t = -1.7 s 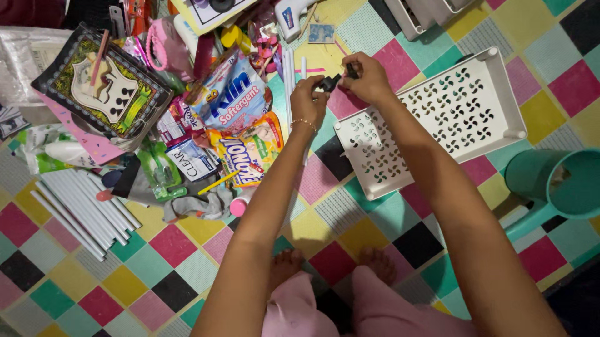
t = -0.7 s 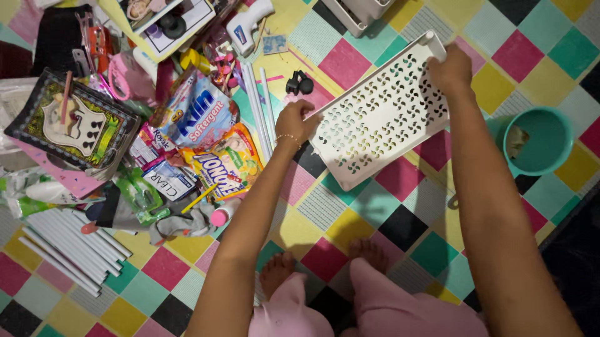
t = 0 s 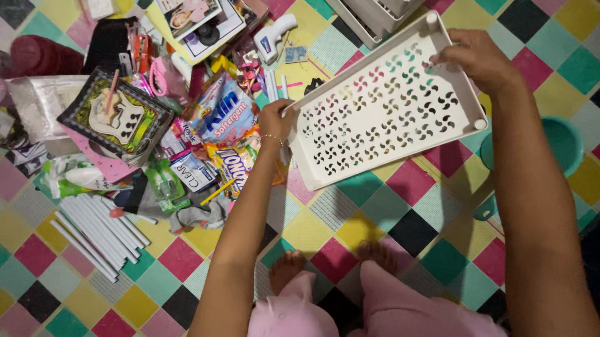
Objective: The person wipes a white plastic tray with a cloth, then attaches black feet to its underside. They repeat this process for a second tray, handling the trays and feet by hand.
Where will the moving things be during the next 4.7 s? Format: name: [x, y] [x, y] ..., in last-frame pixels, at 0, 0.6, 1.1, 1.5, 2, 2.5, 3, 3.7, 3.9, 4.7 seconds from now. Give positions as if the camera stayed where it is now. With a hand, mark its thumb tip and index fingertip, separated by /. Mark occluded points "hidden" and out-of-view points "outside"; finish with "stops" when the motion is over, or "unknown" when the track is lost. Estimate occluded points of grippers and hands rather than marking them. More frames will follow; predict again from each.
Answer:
white perforated plastic tray: [382, 105] [338, 93] [295, 73] [307, 55] [309, 27] [302, 30] [308, 34] [269, 30] [266, 33] [260, 40]
black caster wheel: hidden outside [346, 37] [329, 74] [332, 109] [322, 106] [360, 79] hidden hidden hidden
black caster wheel: hidden hidden [419, 171] [410, 159] [384, 145] [365, 134] [350, 125] [338, 94] [334, 94] [342, 84]
left hand: [294, 108]/[293, 103] [284, 77]/[240, 40] [306, 73]/[295, 44] [295, 74]/[286, 51] [298, 78]/[288, 49] [289, 77]/[279, 42] [267, 78]/[261, 44] [225, 77]/[219, 51] [223, 80]/[215, 53] [221, 85]/[213, 59]
right hand: [441, 59]/[430, 53] [399, 63]/[405, 23] [326, 114]/[344, 77] [312, 138]/[333, 101] [309, 131]/[328, 82] [314, 126]/[310, 97] [337, 85]/[333, 75] [322, 105]/[341, 80] [325, 101]/[336, 77] [336, 90]/[334, 76]

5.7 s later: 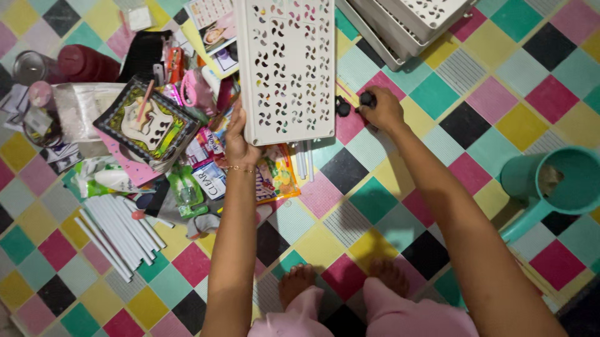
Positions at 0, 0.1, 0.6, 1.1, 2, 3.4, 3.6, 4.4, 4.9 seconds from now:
white perforated plastic tray: [287, 66] [289, 64] [329, 70] [414, 104] [493, 107] [557, 62] [553, 63] [544, 62] [534, 53]
black caster wheel: [367, 98] [366, 99] [383, 111] stops
left hand: [244, 112]/[244, 92] [243, 112]/[243, 92] [261, 112]/[265, 96] [307, 134]/[314, 119] [433, 156]/[451, 146] [456, 134]/[463, 131] [452, 135]/[456, 135] [425, 124]/[429, 104] [425, 122]/[429, 105]
right hand: [361, 110]/[368, 91] [364, 107]/[370, 91] [395, 59]/[375, 66] [485, 45]/[441, 61] [566, 96]/[562, 86] [443, 98]/[451, 87] [436, 101]/[449, 87] [427, 90]/[432, 61] [431, 76]/[424, 62]

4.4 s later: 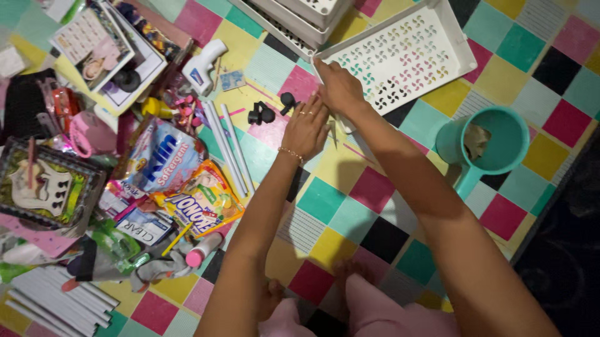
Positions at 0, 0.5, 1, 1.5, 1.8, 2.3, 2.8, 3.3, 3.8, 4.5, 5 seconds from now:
white perforated plastic tray: [396, 60] [384, 51] [371, 41] [364, 44] [369, 37] stops
nested white perforated trays: [307, 11] [307, 11] [307, 11] [307, 11] [307, 11] [308, 13] [321, 10] [370, 11] [435, 12] [438, 29] [427, 29]
left hand: [328, 127]/[326, 106] [328, 124]/[328, 106] [325, 127]/[327, 103] [307, 124]/[309, 100] [284, 104]/[282, 80] [286, 25]/[270, 17] [300, 22]/[277, 23] [327, 30]/[303, 20] [342, 43]/[337, 36] [379, 64]/[374, 47] [361, 71]/[356, 55]
right hand: [322, 90]/[318, 59] [322, 75]/[312, 62] [322, 76]/[324, 77] [314, 75]/[326, 79] [334, 33]/[332, 32] [328, 6]/[324, 11] [335, 25]/[331, 30] [370, 47]/[365, 40] [418, 59]/[410, 55] [413, 71]/[403, 73] [393, 65]/[386, 66]

